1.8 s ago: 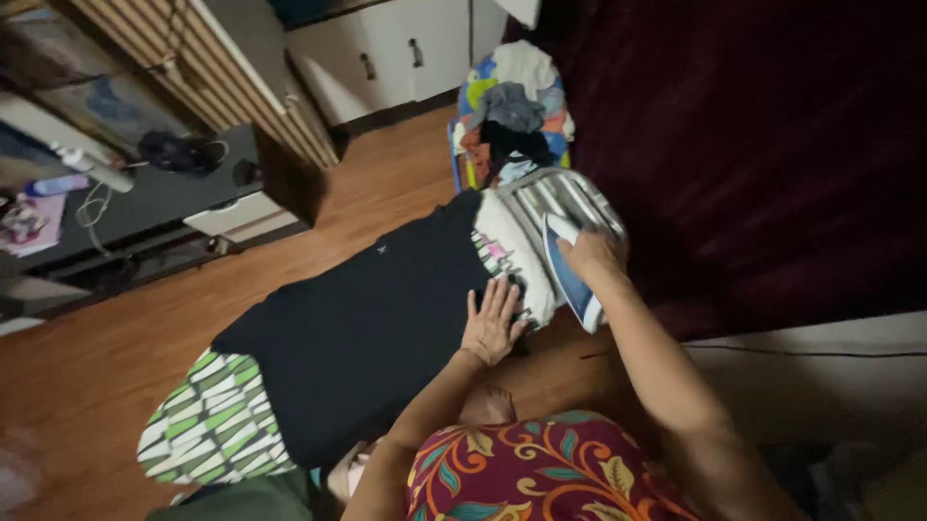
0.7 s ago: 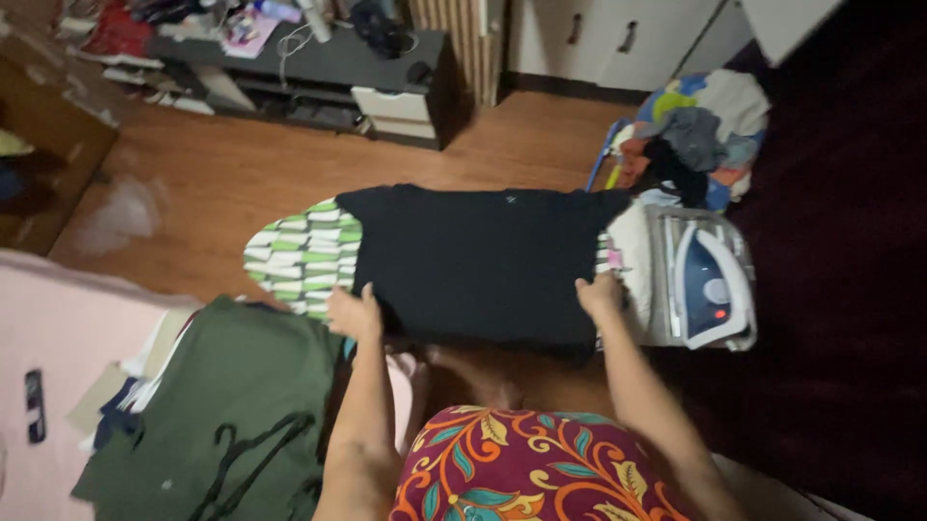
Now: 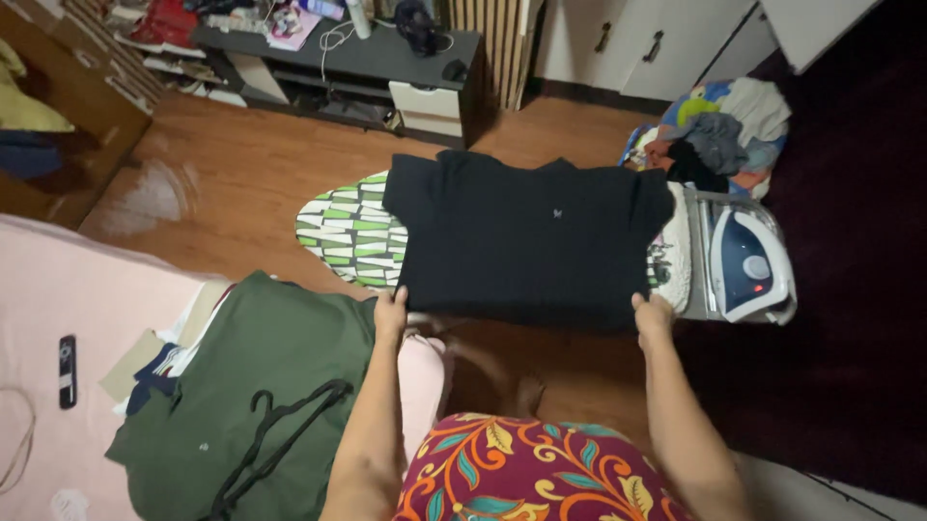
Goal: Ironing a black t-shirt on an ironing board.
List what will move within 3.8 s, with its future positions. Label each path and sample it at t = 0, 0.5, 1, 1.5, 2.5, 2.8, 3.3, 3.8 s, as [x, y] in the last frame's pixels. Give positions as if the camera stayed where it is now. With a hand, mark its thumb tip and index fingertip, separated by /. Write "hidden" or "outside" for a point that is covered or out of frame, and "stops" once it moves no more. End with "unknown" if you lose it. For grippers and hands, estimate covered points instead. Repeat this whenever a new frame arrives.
black t-shirt: [524, 242] [519, 280] [545, 229] [554, 219] [544, 224] [542, 220] [556, 207] [535, 217]
left hand: [405, 286]/[398, 298] [399, 327]/[391, 331] [516, 234]/[513, 226] [593, 169]/[570, 175] [487, 190]/[475, 164] [482, 184]/[472, 169] [535, 187]/[528, 154] [604, 254]/[604, 220]
right hand: [635, 295]/[644, 296] [623, 338]/[632, 343] [655, 252]/[654, 253] [639, 205]/[638, 181] [514, 168]/[526, 162] [508, 166]/[513, 155] [524, 158]/[535, 146] [756, 236]/[803, 234]

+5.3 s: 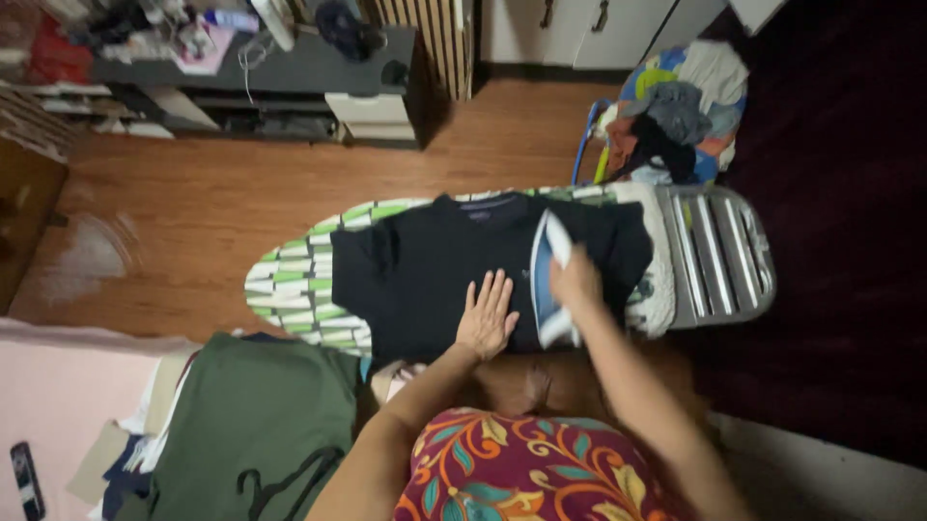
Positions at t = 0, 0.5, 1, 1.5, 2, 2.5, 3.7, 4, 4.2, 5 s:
black t-shirt: [478, 272] [481, 272] [474, 273] [480, 271] [480, 271] [473, 285] [470, 294] [476, 291] [474, 294] [466, 317]
blue and white iron: [555, 279] [549, 314] [552, 300] [540, 227] [473, 316] [426, 251] [384, 312] [376, 280] [375, 292] [358, 298]
left hand: [515, 318]/[506, 282] [511, 229]/[516, 212] [568, 193]/[566, 194] [494, 287]/[479, 256] [380, 252]/[358, 230] [336, 274]/[312, 277] [328, 270]/[316, 265] [325, 273]/[303, 283] [318, 281]/[299, 290] [334, 326]/[336, 339]
right hand: [553, 258]/[570, 257] [551, 295]/[575, 299] [552, 283]/[573, 291] [538, 200]/[560, 203] [467, 307]/[490, 300] [415, 224]/[440, 215] [373, 296]/[399, 281] [361, 257]/[385, 241] [359, 278]/[386, 263] [342, 295]/[357, 270]

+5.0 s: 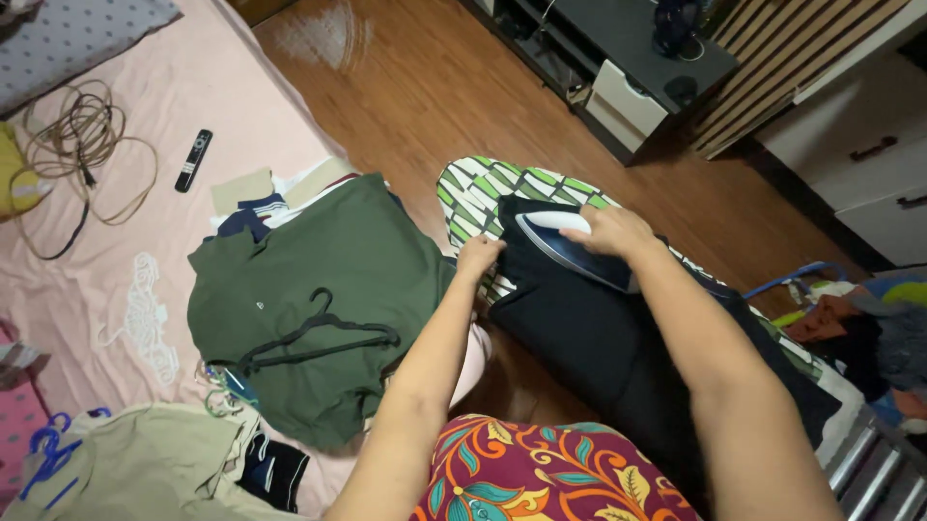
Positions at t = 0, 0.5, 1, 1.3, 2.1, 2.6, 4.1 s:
black t-shirt: [637, 340] [639, 340] [640, 344] [654, 335] [649, 343] [656, 341] [677, 322]
blue and white iron: [577, 247] [571, 234] [573, 269] [517, 254] [553, 262] [547, 239] [625, 274]
left hand: [506, 244]/[495, 253] [502, 259]/[495, 261] [493, 266]/[473, 260] [490, 270]/[470, 262] [482, 272]/[461, 268] [483, 264]/[467, 263] [587, 285]/[590, 248]
right hand: [563, 233]/[583, 224] [556, 206]/[584, 202] [565, 267]/[586, 257] [495, 246]/[518, 233] [536, 255]/[559, 242] [534, 224]/[559, 215] [639, 245]/[661, 256]

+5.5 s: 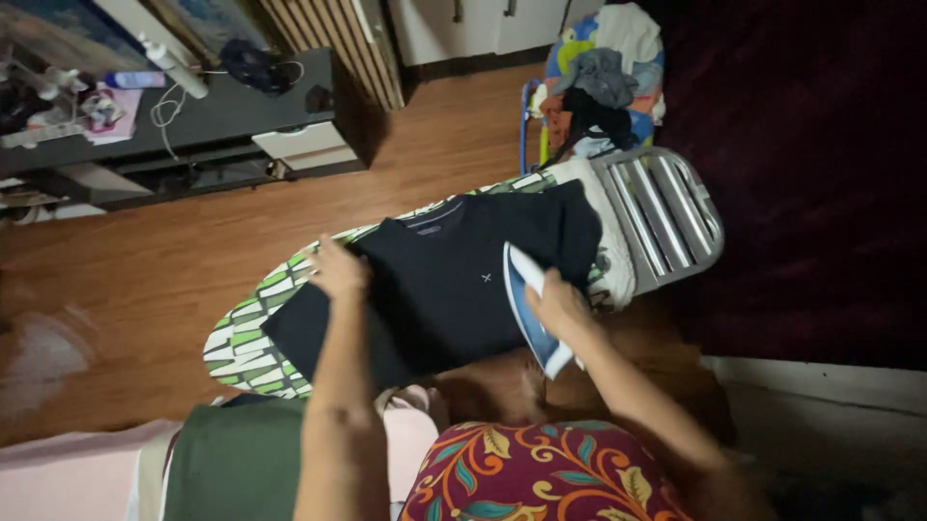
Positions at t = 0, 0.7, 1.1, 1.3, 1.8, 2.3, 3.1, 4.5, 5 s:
black t-shirt: [442, 287] [417, 297] [398, 298] [392, 297] [389, 311] [402, 309] [409, 312] [399, 304] [399, 304]
blue and white iron: [537, 308] [531, 337] [590, 316] [592, 314] [585, 298] [564, 296] [525, 257] [507, 247] [508, 248]
left hand: [364, 258]/[324, 235] [386, 268]/[378, 255] [443, 206]/[441, 202] [457, 219]/[452, 214] [531, 281]/[527, 277] [490, 225]/[470, 203] [461, 226]/[447, 215] [498, 300]/[470, 270] [500, 298]/[472, 269]
right hand: [528, 285]/[549, 283] [527, 317]/[552, 313] [584, 296]/[611, 296] [583, 291]/[610, 292] [578, 276]/[607, 272] [555, 285]/[574, 272] [511, 249]/[532, 237] [491, 224]/[513, 218] [491, 227]/[511, 222]

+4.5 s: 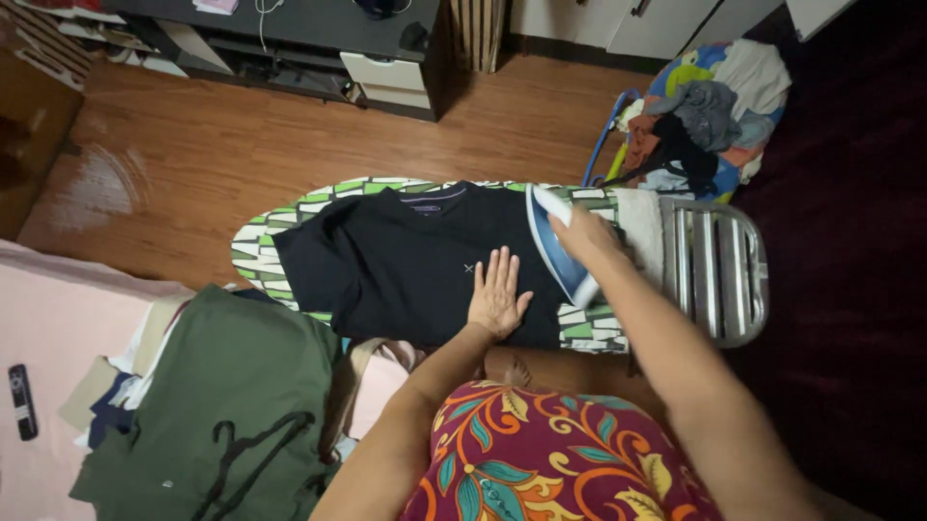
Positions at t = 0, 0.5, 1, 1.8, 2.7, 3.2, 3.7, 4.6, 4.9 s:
black t-shirt: [432, 265] [432, 265] [432, 265] [432, 265] [422, 273] [411, 303] [488, 224] [492, 278] [487, 272]
blue and white iron: [562, 246] [564, 248] [588, 242] [675, 282] [701, 279] [744, 270] stops
left hand: [530, 294]/[512, 255] [532, 293]/[514, 255] [532, 292]/[515, 253] [579, 315]/[575, 279] [535, 278]/[527, 267] [469, 210]/[490, 220] unknown
right hand: [551, 217]/[573, 219] [550, 221]/[570, 222] [586, 213]/[613, 216] [689, 251]/[707, 266] [697, 255]/[739, 258] [503, 333]/[517, 308] [640, 338]/[659, 321] [443, 336]/[445, 336] [568, 299]/[579, 284]

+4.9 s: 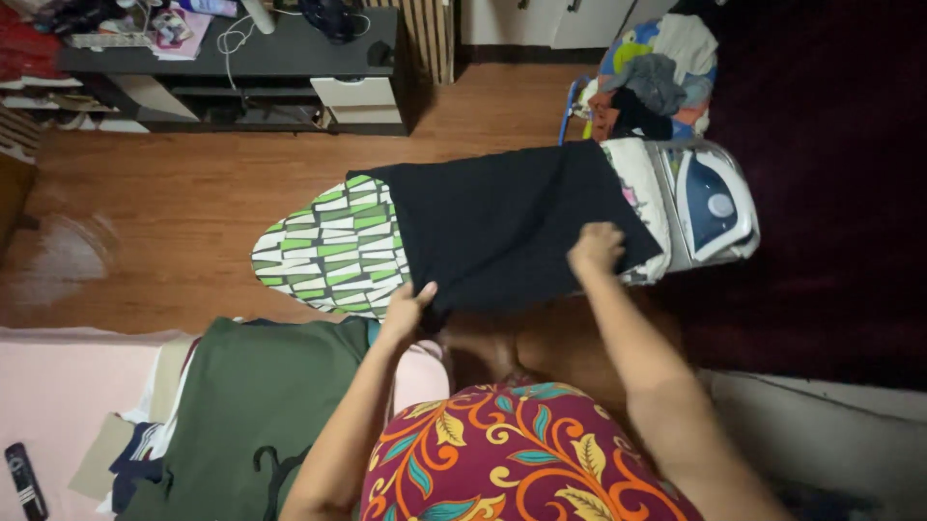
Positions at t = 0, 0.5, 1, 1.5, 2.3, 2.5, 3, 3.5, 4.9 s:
black t-shirt: [507, 229] [510, 196] [511, 43] [503, 221] [505, 216] [505, 216] [509, 202] stops
left hand: [435, 286]/[438, 284] [411, 169]/[417, 173] [315, 27]/[312, 34] [399, 271]/[387, 271] [411, 243]/[403, 230] [506, 239]/[500, 208] [394, 157]/[378, 152] [407, 153]/[383, 150] [605, 248]/[609, 240]
right hand: [582, 246]/[588, 231] [617, 199]/[622, 196] [693, 12]/outside [618, 237]/[633, 232] [602, 234]/[619, 207] [522, 234]/[524, 198] [585, 133]/[599, 121] [578, 135]/[601, 117] [734, 196]/[749, 180]

